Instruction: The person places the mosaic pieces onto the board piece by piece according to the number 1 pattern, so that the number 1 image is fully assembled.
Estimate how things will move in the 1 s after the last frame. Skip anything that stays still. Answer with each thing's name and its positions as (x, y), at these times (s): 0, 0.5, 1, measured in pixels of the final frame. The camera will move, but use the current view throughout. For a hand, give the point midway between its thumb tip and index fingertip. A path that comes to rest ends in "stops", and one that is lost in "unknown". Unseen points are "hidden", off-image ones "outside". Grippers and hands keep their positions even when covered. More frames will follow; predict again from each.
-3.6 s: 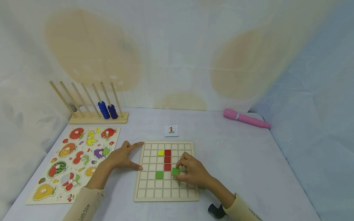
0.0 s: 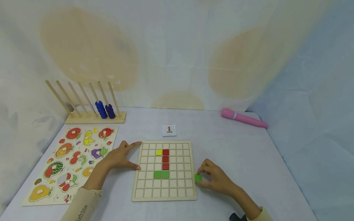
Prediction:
green square mosaic tile: (198, 178) (185, 174) (175, 174)
right hand: (198, 179) (184, 176) (174, 175)

